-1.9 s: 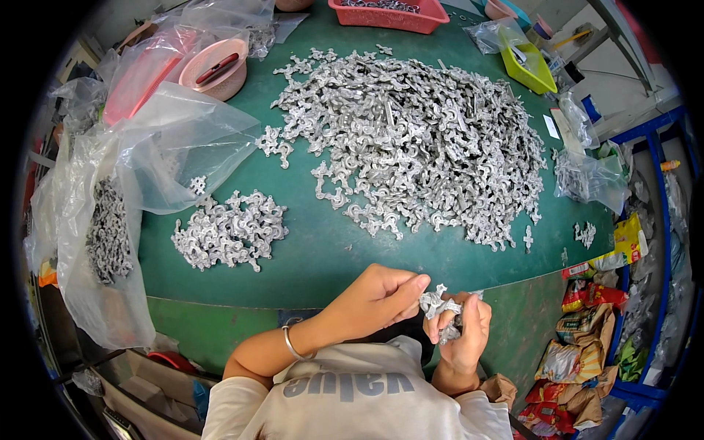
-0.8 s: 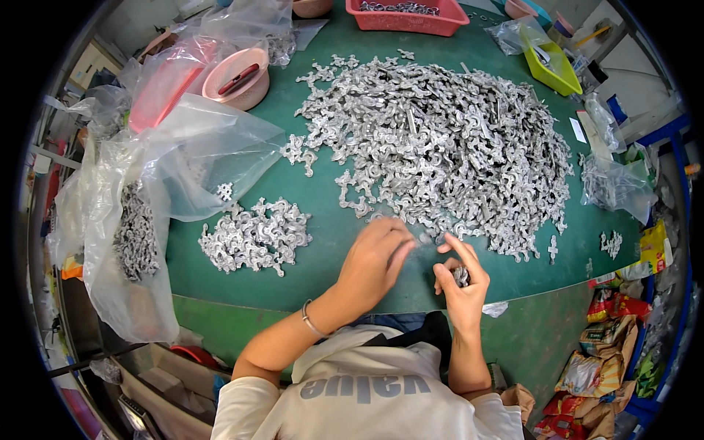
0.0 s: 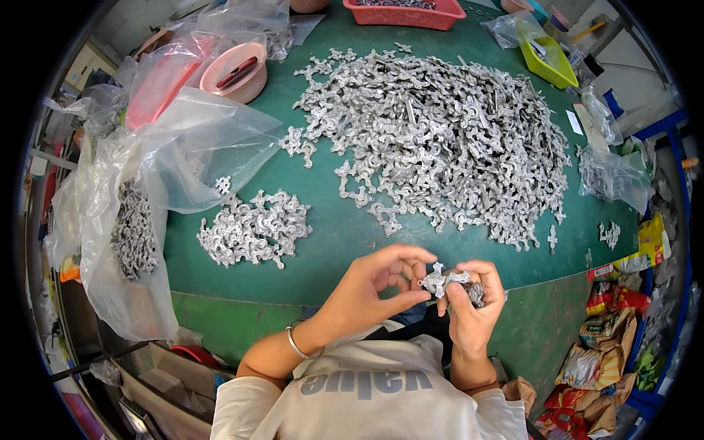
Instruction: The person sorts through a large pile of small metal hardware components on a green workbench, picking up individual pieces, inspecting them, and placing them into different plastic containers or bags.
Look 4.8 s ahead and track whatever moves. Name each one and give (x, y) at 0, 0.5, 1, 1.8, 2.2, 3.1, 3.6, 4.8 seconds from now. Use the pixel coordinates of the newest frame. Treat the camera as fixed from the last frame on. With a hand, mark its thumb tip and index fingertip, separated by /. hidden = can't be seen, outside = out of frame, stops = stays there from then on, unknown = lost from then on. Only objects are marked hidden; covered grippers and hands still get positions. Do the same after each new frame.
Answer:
handful of silver metal parts: (474, 293) (478, 299) (476, 297) (472, 322) (472, 318) (464, 317) (468, 310) (464, 316)
cross-shaped silver metal part: (440, 282) (439, 290) (439, 282) (453, 301) (453, 299) (450, 289) (447, 290) (441, 293)
left hand: (425, 294)/(434, 263) (420, 292)/(427, 279) (419, 277)/(420, 284) (435, 290)/(442, 296) (435, 286)/(443, 295) (429, 276)/(438, 287) (425, 281)/(437, 282) (426, 294)/(435, 284)
right hand: (449, 281)/(455, 267) (455, 285)/(455, 286) (460, 282)/(454, 292) (473, 336)/(461, 314) (475, 327)/(461, 312) (508, 305)/(458, 305) (446, 299)/(446, 307) (434, 301)/(446, 300)

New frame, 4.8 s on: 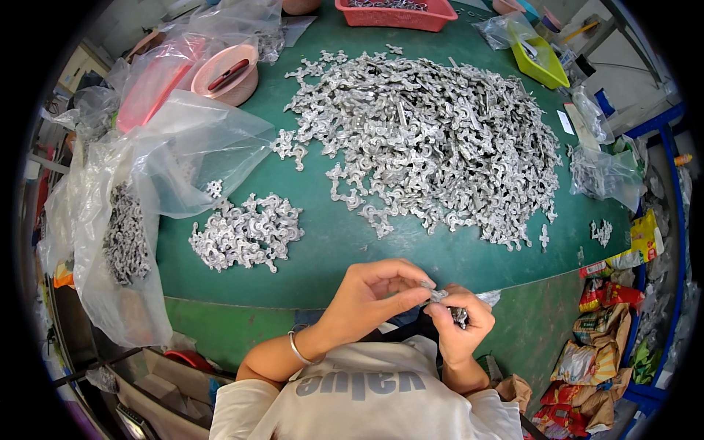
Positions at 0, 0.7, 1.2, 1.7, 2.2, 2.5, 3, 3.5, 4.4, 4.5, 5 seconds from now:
handful of silver metal parts: (458, 317) (466, 320) (472, 303) (449, 278) (462, 316) (459, 335) (465, 331) (476, 339) (479, 333) (479, 333) (472, 326)
cross-shaped silver metal part: hidden hidden hidden hidden (429, 291) (427, 299) (433, 302) (448, 302) (447, 306) (448, 306) (439, 298)
left hand: (419, 295)/(428, 286) (410, 294)/(427, 275) (408, 284)/(423, 272) (381, 251)/(386, 231) (418, 301)/(429, 276) (418, 311)/(432, 283) (415, 317)/(439, 289) (428, 318)/(454, 289) (430, 321)/(452, 288) (429, 321)/(452, 288) (421, 317)/(443, 276)
right hand: (428, 302)/(439, 301) (424, 307)/(451, 298) (448, 293)/(456, 292) (460, 268)/(460, 273) (426, 296)/(446, 298) (428, 307)/(442, 307) (431, 314)/(441, 313) (434, 320)/(461, 322) (433, 326)/(465, 312) (434, 326)/(465, 312) (429, 318)/(457, 308)

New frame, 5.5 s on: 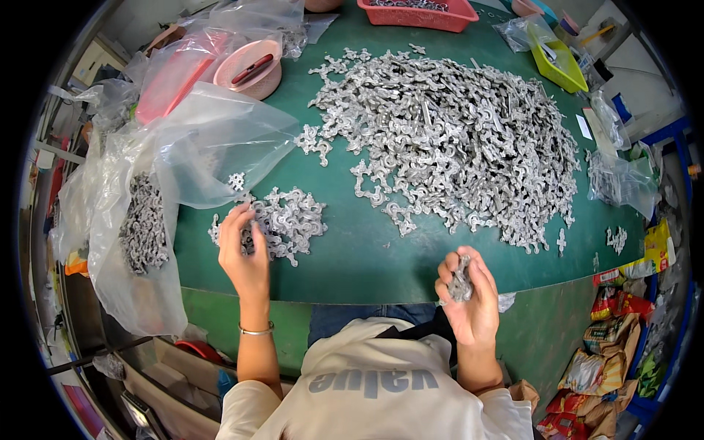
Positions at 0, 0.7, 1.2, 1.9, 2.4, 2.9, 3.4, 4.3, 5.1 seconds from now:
handful of silver metal parts: (461, 282) (445, 285) (447, 286) (465, 292) (466, 294) (465, 294) (451, 286) (446, 281) (444, 295)
left hand: (256, 227)/(252, 213) (414, 308)/(413, 283) (414, 281)/(417, 275) (418, 286)/(423, 270) (416, 286)/(424, 274) (421, 282)/(434, 275) (423, 293)/(425, 276) (407, 265)/(411, 274) (421, 283)/(421, 301)
right hand: (476, 264)/(461, 250) (450, 274)/(455, 256) (456, 277)/(454, 262) (459, 279)/(458, 284) (458, 282)/(460, 289) (451, 284)/(451, 286) (475, 268)/(459, 248) (466, 268)/(460, 250) (476, 274)/(466, 288)

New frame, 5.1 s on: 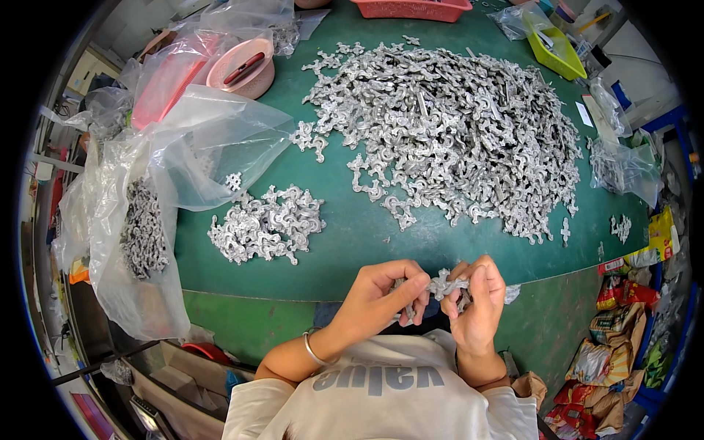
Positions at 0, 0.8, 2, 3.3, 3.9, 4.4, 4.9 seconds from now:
handful of silver metal parts: (445, 289) (430, 280) (450, 272) (441, 289) (418, 276) (428, 270) (434, 273)
left hand: (421, 278)/(422, 296) (419, 260)/(425, 268) (440, 272)/(441, 265) (430, 262)/(449, 299) (417, 254)/(429, 266) (435, 284)/(438, 263) (441, 285)/(437, 260)
right hand: (478, 267)/(468, 282) (464, 265)/(456, 277) (478, 258)/(465, 227) (470, 264)/(467, 267) (521, 249)/(494, 243) (514, 249)/(486, 242) (477, 272)/(465, 240)

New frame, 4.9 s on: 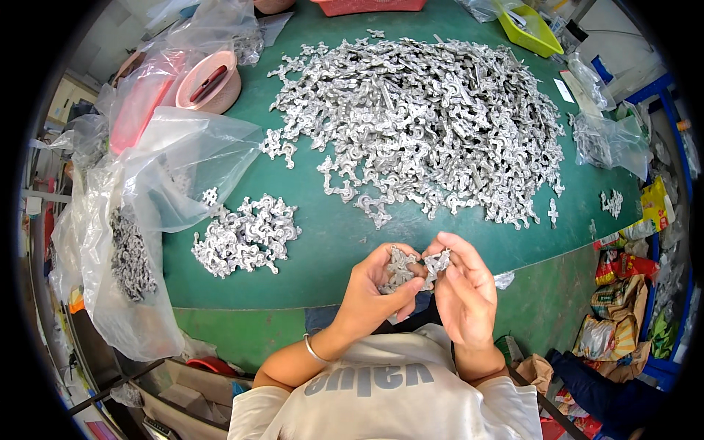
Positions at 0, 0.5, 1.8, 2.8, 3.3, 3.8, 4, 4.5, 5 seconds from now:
handful of silver metal parts: (411, 271) (415, 273) (417, 276) (472, 271) (513, 276) (481, 265) hidden hidden hidden
loose batch of silver metal parts: hidden hidden hidden hidden hidden hidden hidden (451, 178) (427, 193)
left hand: (420, 282)/(415, 257) (419, 286)/(418, 262) (426, 290)/(430, 263) (458, 291)/(476, 274) (455, 276)/(472, 262) (447, 267)/(464, 253) (444, 253)/(460, 236) (422, 169)/(428, 138) (402, 214)/(420, 182)
right hand: (455, 267)/(440, 234) (452, 285)/(447, 239) (438, 272)/(438, 255) (478, 254)/(468, 235) (524, 275)/(520, 267) (492, 259)/(486, 252) (494, 269)/(489, 266) (509, 215)/(517, 195) (438, 218)/(450, 187)

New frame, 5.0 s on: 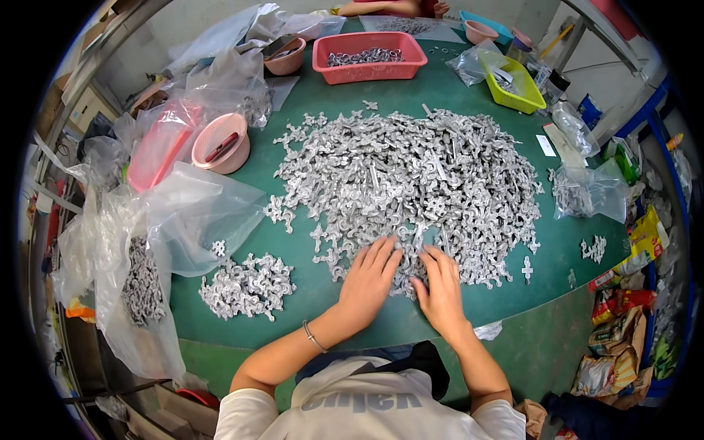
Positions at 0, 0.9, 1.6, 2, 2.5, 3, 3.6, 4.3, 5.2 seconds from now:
loose batch of silver metal parts: (400, 262) (382, 281) (357, 280) (357, 280) (357, 280) (357, 280) (378, 275) (383, 283) (383, 283)
cross-shaped silver metal part: hidden hidden (370, 305) (184, 235) (200, 237) stops
straight silver metal strip: hidden (418, 236) (418, 236) (418, 236) (422, 235) (427, 258) (457, 334) hidden hidden
left hand: (382, 277)/(398, 250) (366, 305)/(372, 282) (372, 313)/(369, 295) (200, 231)/(196, 221) (339, 301)/(342, 278) (358, 311)/(363, 290) (387, 290)/(394, 265) (363, 270)/(367, 258) (354, 278)/(354, 264)
right hand: (414, 281)/(425, 254) (424, 280)/(426, 264) (391, 304)/(391, 296) (410, 276)/(413, 266) (421, 261)/(421, 249) (443, 262)/(441, 257) (465, 292)/(456, 277) (447, 278)/(446, 278) (451, 241)/(454, 242)

